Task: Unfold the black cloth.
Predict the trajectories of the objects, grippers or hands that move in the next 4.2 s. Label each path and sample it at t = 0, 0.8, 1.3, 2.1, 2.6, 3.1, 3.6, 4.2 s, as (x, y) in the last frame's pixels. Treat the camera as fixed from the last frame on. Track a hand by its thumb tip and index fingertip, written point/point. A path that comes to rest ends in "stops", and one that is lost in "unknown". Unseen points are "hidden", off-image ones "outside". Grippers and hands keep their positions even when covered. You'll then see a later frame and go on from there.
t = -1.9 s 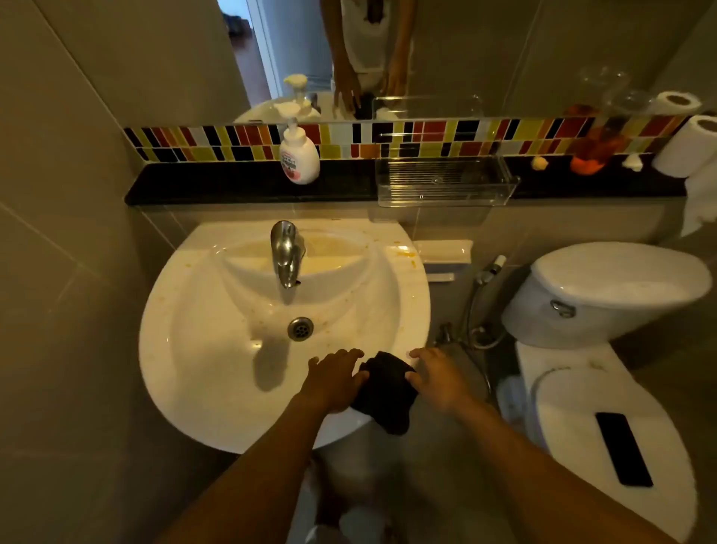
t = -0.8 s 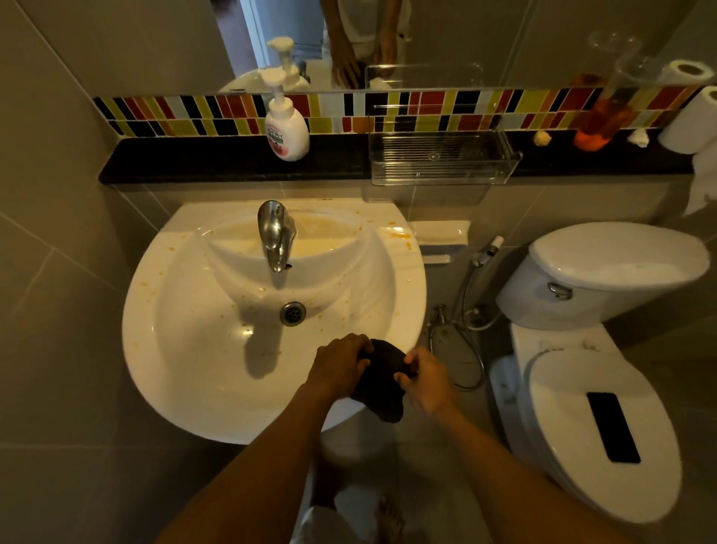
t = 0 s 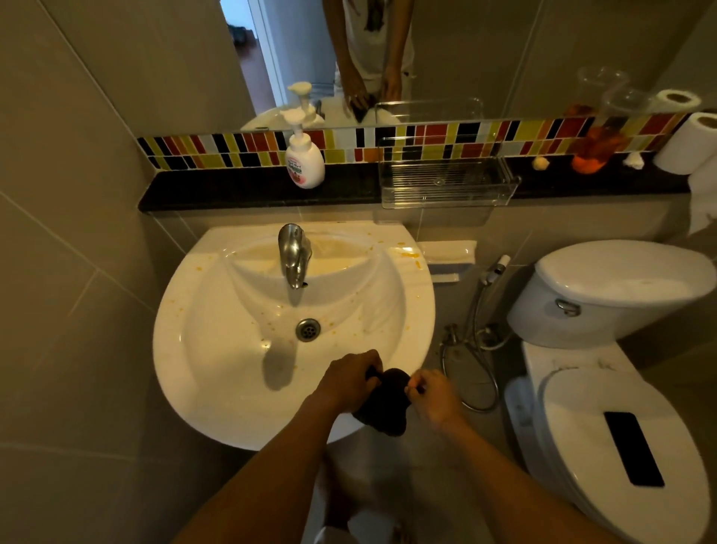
black cloth: (387, 402) (391, 371) (392, 330) (431, 312) (403, 331) (398, 310) (424, 343) (407, 294)
left hand: (378, 377)/(378, 372) (377, 341)/(382, 326) (382, 290)/(392, 270) (383, 209)/(402, 208) (391, 227)/(406, 219) (398, 242)/(401, 230) (407, 244)/(405, 243) (358, 228)/(360, 218)
right hand: (407, 387)/(410, 391) (420, 336)/(417, 332) (436, 258)/(436, 254) (416, 201)/(412, 193) (412, 215)/(412, 209) (409, 232)/(406, 225) (419, 240)/(419, 236) (482, 219)/(485, 217)

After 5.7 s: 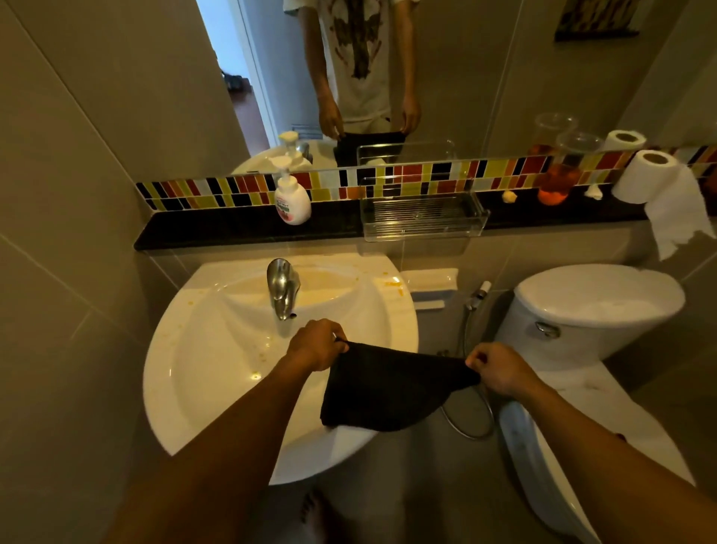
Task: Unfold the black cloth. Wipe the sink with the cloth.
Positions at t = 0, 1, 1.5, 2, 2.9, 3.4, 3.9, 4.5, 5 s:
black cloth: (389, 386) (374, 378) (377, 335) (374, 283) (383, 336) (374, 369) (377, 301) (357, 271) (353, 272)
left hand: (346, 348)/(344, 346) (319, 295)/(311, 275) (297, 278)/(289, 261) (295, 281)/(289, 261) (301, 282)/(291, 265) (299, 280)/(290, 264) stops
right hand: (468, 363)/(467, 371) (377, 369)/(409, 346) (383, 324)/(401, 301) (357, 274)/(361, 254) (392, 327)/(400, 309) (385, 354)/(400, 336) (373, 289)/(377, 270) (324, 267)/(324, 253) (322, 285)/(325, 283)

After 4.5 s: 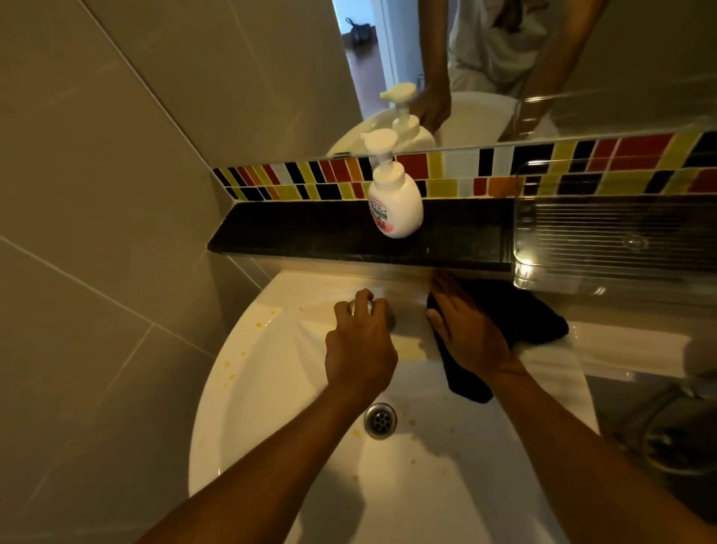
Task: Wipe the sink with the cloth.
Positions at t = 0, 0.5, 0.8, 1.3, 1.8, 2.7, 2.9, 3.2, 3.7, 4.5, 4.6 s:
black cloth: (487, 325) (480, 323) (457, 327) (440, 335) (442, 345) (425, 319) (411, 314) (440, 332) (431, 321) (479, 346) (466, 341)
right hand: (432, 310)/(435, 284) (425, 340)/(431, 327) (403, 339)/(405, 317) (392, 346)/(408, 324) (411, 369)/(423, 343) (411, 326)/(386, 293) (406, 322)/(380, 274) (433, 348)/(410, 318) (412, 331)/(402, 300) (456, 362)/(455, 324) (435, 354)/(439, 317)

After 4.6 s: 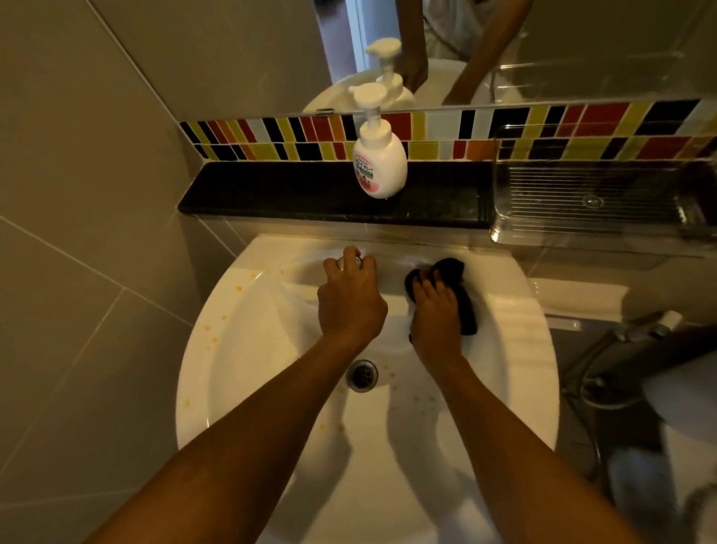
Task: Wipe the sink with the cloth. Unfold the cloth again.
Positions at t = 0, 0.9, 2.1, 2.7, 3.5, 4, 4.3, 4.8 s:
black cloth: (445, 296) (417, 309) (419, 318) (399, 381) (430, 381) (314, 444) (199, 486) outside
left hand: (372, 295)/(369, 263) (372, 289)/(371, 261) (374, 292)/(371, 265) (381, 287)/(373, 259) (400, 312)/(410, 294) (245, 362)/(252, 345) (106, 424)/(85, 377) outside
right hand: (417, 309)/(420, 275) (396, 306)/(393, 283) (401, 319)/(407, 299) (413, 350)/(399, 336) (459, 308)/(426, 297) (339, 310)/(320, 295) (193, 329)/(168, 323) (35, 429)/(28, 419)

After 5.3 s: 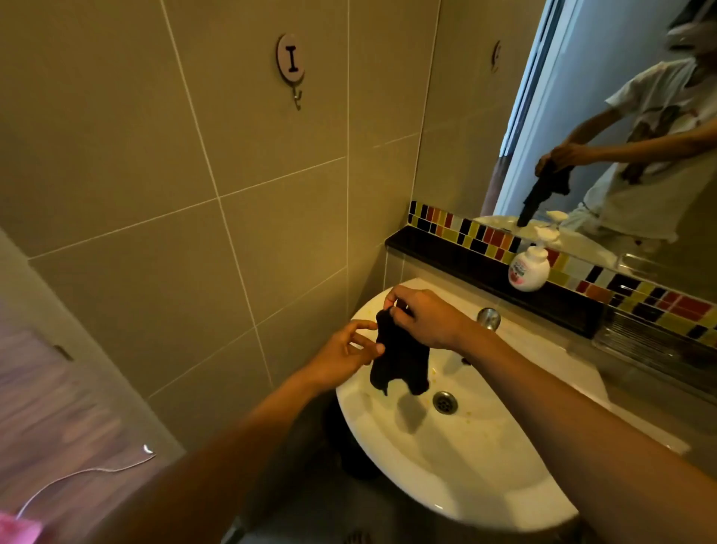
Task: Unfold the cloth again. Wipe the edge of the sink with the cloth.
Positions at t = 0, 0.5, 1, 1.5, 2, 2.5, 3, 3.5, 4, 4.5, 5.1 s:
black cloth: (400, 353) (384, 360) (356, 364) (357, 365) (344, 362) (356, 336) (404, 295) (375, 315) (424, 304) (434, 323) (438, 324)
left hand: (383, 345)/(380, 326) (368, 357)/(367, 347) (325, 361)/(317, 356) (325, 348)/(327, 344) (316, 367)/(317, 369) (345, 327)/(333, 323) (360, 327)/(345, 319) stops
right hand: (390, 308)/(384, 308) (388, 305)/(379, 307) (397, 339)/(389, 339) (393, 349)/(388, 351) (339, 363)/(331, 350) (354, 319)/(351, 310) (419, 294)/(428, 281) (367, 304)/(365, 296) (429, 319)/(443, 305) (428, 336)/(443, 313) (427, 335)/(451, 313)

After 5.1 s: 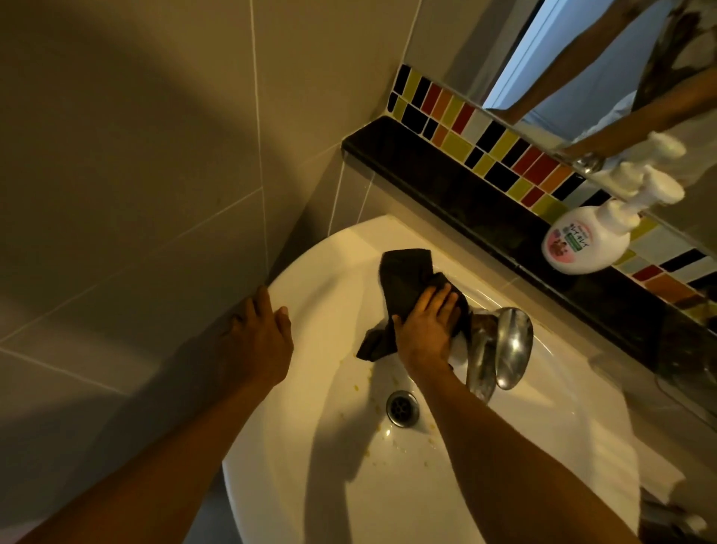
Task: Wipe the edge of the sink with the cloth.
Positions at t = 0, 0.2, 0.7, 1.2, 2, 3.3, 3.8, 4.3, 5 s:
black cloth: (412, 301) (407, 308) (444, 364) (544, 378) (494, 310) (482, 395) (438, 362) (398, 332) (319, 297)
left hand: (282, 312)/(255, 294) (281, 312)/(254, 293) (282, 312)/(256, 294) (282, 311)/(254, 294) (286, 311)/(259, 293) (283, 311)/(256, 293) (284, 312)/(256, 293) (281, 312)/(255, 295) (244, 288)/(236, 281)
right hand: (393, 316)/(435, 286) (399, 332)/(432, 291) (457, 393)/(460, 377) (571, 363)/(558, 348) (488, 331)/(486, 309) (501, 358)/(502, 347) unknown

